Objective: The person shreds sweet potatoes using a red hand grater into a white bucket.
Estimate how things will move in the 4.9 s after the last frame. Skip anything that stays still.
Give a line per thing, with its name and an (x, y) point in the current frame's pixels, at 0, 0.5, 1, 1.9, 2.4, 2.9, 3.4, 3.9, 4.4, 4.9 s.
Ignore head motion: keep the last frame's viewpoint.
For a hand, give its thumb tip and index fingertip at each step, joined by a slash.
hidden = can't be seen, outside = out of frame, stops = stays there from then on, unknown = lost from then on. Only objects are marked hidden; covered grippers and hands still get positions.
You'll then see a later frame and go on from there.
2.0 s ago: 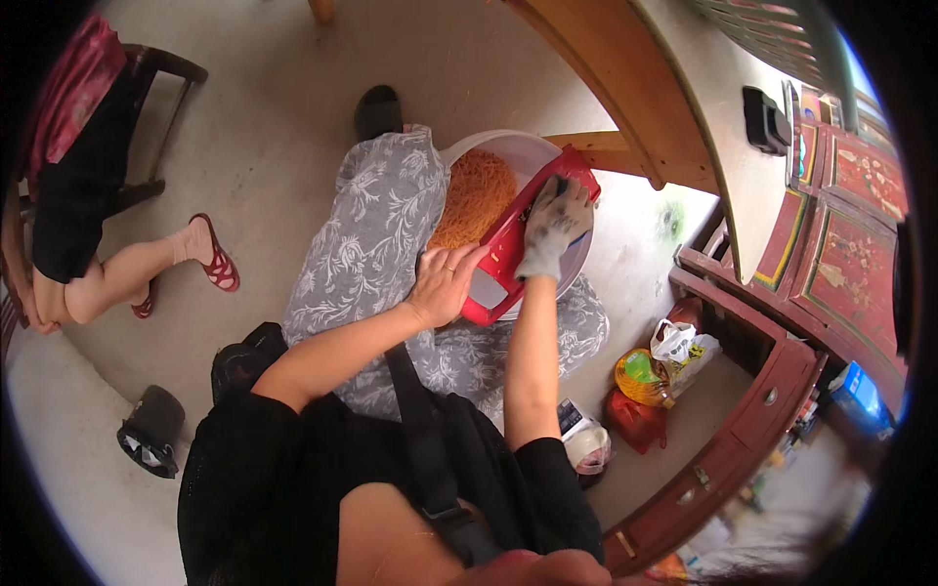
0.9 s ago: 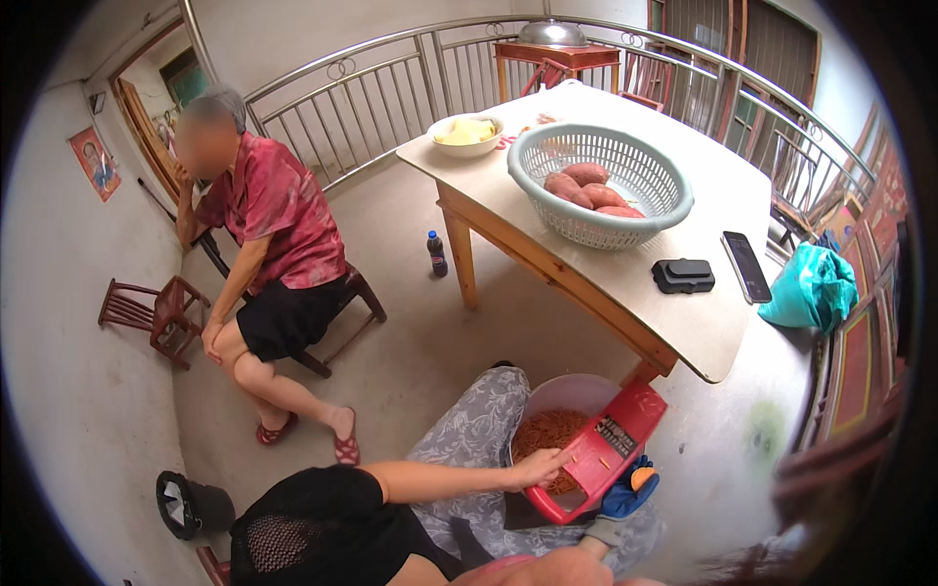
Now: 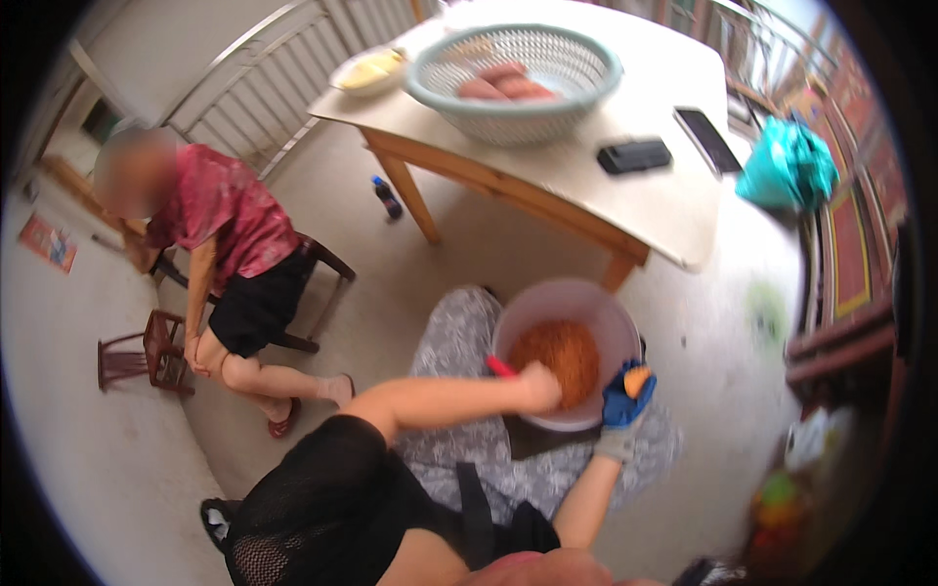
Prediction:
red hand grater: (503, 369) (544, 362) (567, 359) (585, 362) (583, 360) (593, 361) (595, 365) (593, 366) stops
left hand: (541, 402)/(537, 399) (502, 358)/(507, 371) (528, 358)/(525, 378) (565, 387)/(549, 342) (562, 434)/(567, 389) (563, 454)/(575, 420) (557, 459)/(569, 424) stops
right hand: (652, 382)/(641, 363) (655, 387)/(644, 369) (649, 386)/(638, 368) (627, 367)/(636, 357) (592, 359)/(612, 338) (606, 366)/(614, 347) (600, 359)/(618, 348) (607, 339)/(620, 333) (602, 353)/(618, 352) (604, 336)/(621, 333)

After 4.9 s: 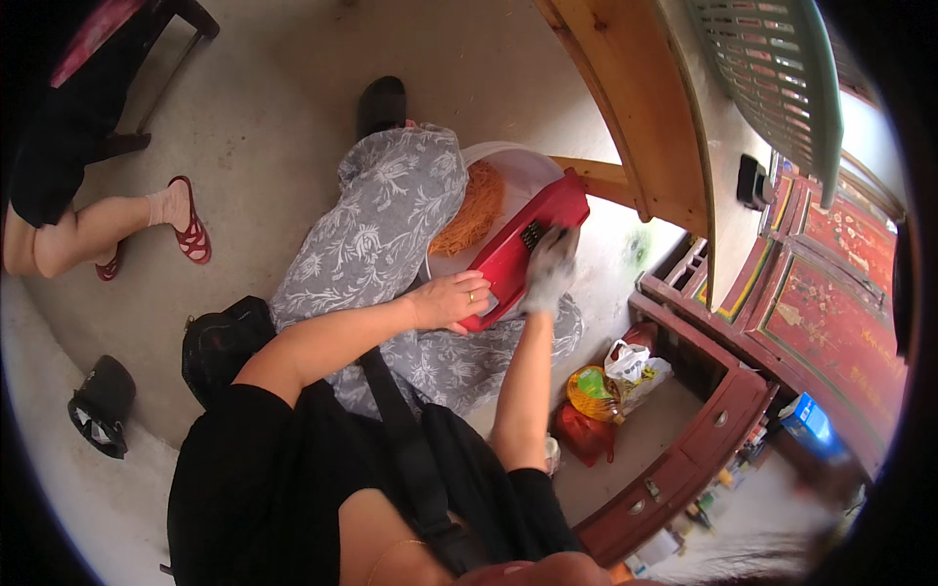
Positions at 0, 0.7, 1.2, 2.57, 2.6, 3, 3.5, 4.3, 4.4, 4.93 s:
right hand: (548, 223)/(561, 224) (532, 256)/(537, 259) (546, 228)/(554, 231) (547, 230)/(557, 232) (553, 224)/(562, 228) (542, 234)/(546, 241) (539, 231)/(547, 231) (561, 217)/(563, 225) (567, 207)/(566, 219) (541, 231)/(547, 234)

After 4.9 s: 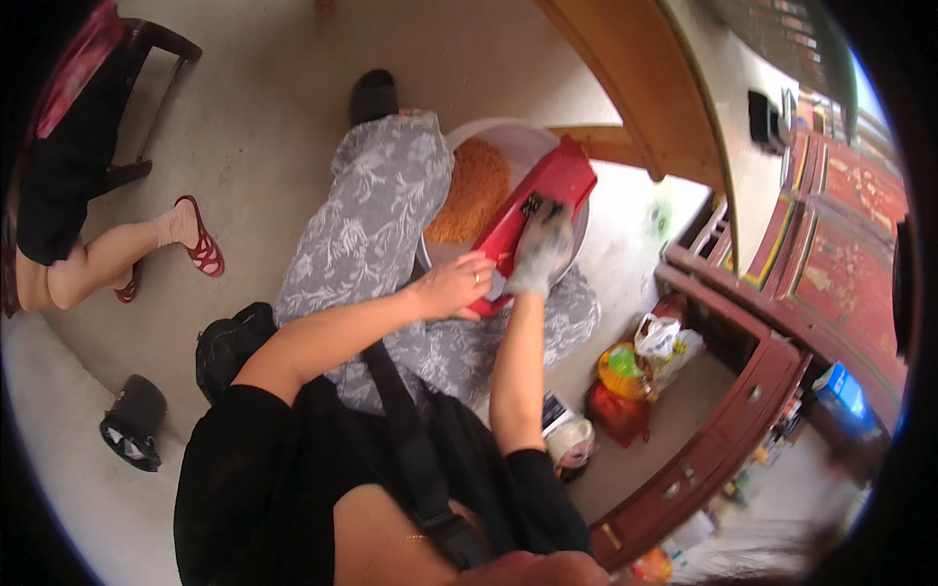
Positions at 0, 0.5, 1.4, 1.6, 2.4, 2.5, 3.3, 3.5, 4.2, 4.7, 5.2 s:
small cut piece of sweet potato: hidden (531, 229) (518, 244) (516, 249) hidden hidden hidden hidden hidden hidden hidden
left hand: (475, 317)/(482, 285) (475, 318)/(480, 286) (472, 313)/(479, 283) (471, 311)/(476, 283) (463, 307)/(497, 250) (460, 309)/(495, 253) (482, 289)/(486, 225) (486, 289)/(491, 226) (489, 288)/(495, 230) (486, 292)/(495, 236) (491, 292)/(501, 236)
right hand: (543, 203)/(550, 206) (558, 226)/(570, 219) (525, 249)/(536, 231) (523, 252)/(530, 254) (488, 280)/(501, 265) (500, 267)/(516, 254) (544, 204)/(578, 179) (565, 180)/(598, 160) (525, 219)/(545, 204) (569, 182)/(594, 164) (560, 194)/(591, 181)

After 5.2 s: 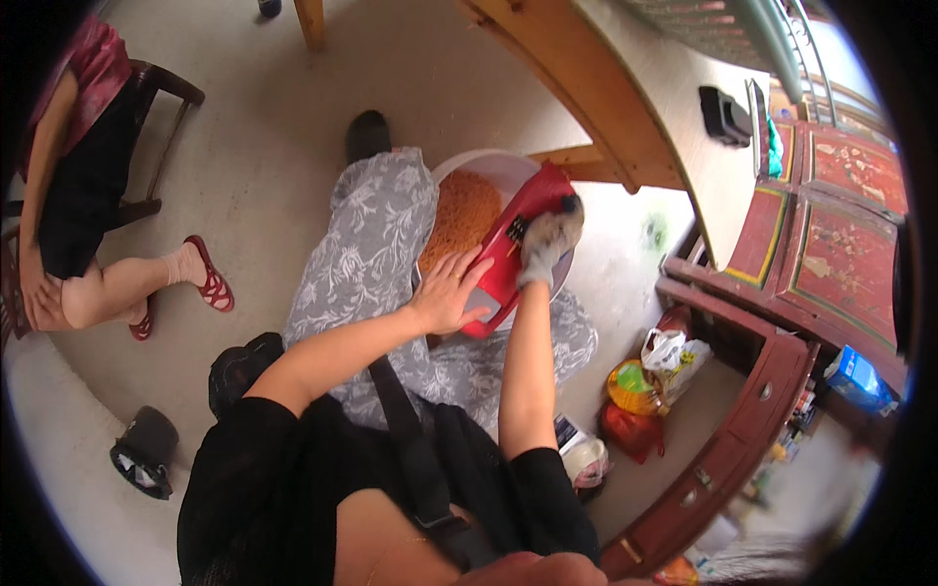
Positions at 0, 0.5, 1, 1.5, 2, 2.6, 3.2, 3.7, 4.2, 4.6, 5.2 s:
red hand grater: (514, 245) (506, 239) (516, 237) (509, 244) (513, 242) (513, 242) (505, 230) (494, 231) stops
left hand: (484, 312)/(489, 258) (481, 308)/(482, 253) (482, 306)/(487, 253) (479, 310)/(482, 257) (477, 310)/(481, 256) (478, 307)/(481, 254) (452, 309)/(458, 275) (446, 317)/(458, 286) (443, 310)/(454, 286) (435, 317)/(448, 305) (438, 319)/(453, 307)
right hand: (544, 214)/(572, 198) (515, 236)/(541, 212) (552, 208)/(580, 197) (547, 206)/(575, 197) (572, 239)/(583, 228) (507, 257)/(526, 250) (493, 231)/(510, 216) (498, 261)/(503, 238) (499, 261)/(515, 244) (476, 245)/(497, 225) (524, 240)/(539, 233)

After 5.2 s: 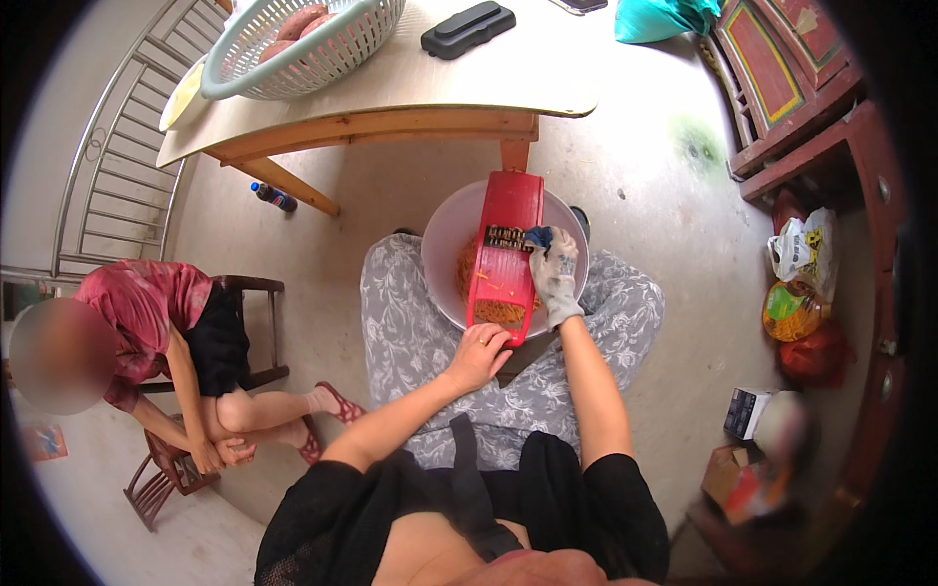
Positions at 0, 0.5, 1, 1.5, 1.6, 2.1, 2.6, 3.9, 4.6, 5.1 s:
whole red-skinned sweet potato: hidden hidden hidden hidden (316, 31) (316, 31) (354, 22) (529, 275) (525, 272) (528, 230)
left hand: (506, 354)/(508, 336) (500, 360)/(512, 342) (507, 367)/(515, 359) (508, 371)/(516, 360) (510, 361)/(516, 350) (503, 342)/(495, 317) (507, 342)/(503, 319) (524, 352)/(514, 320) (516, 335)/(511, 310) (511, 325)/(513, 306)
right hand: (535, 246)/(543, 231) (479, 312)/(481, 292) (499, 286)/(495, 266) (499, 314)/(492, 290) (499, 313)/(497, 284) outside (357, 35)/(351, 16) (515, 290)/(527, 258) (511, 271)/(514, 254) (518, 239)/(526, 223)

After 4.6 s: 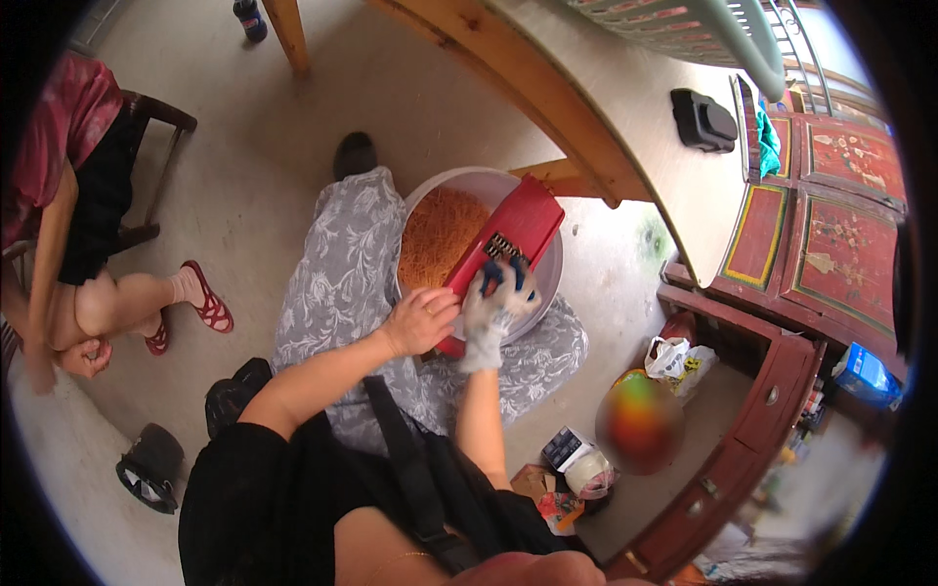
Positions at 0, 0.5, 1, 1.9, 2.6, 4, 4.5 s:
whole red-skinned sweet potato: (495, 281) (515, 239) (483, 296) hidden hidden hidden hidden
right hand: (484, 273)/(498, 260) (503, 242)/(520, 233) (480, 279)/(499, 271) (522, 214)/(527, 215) (498, 261)/(502, 259) (519, 231)/(528, 233) (511, 228)/(519, 227)

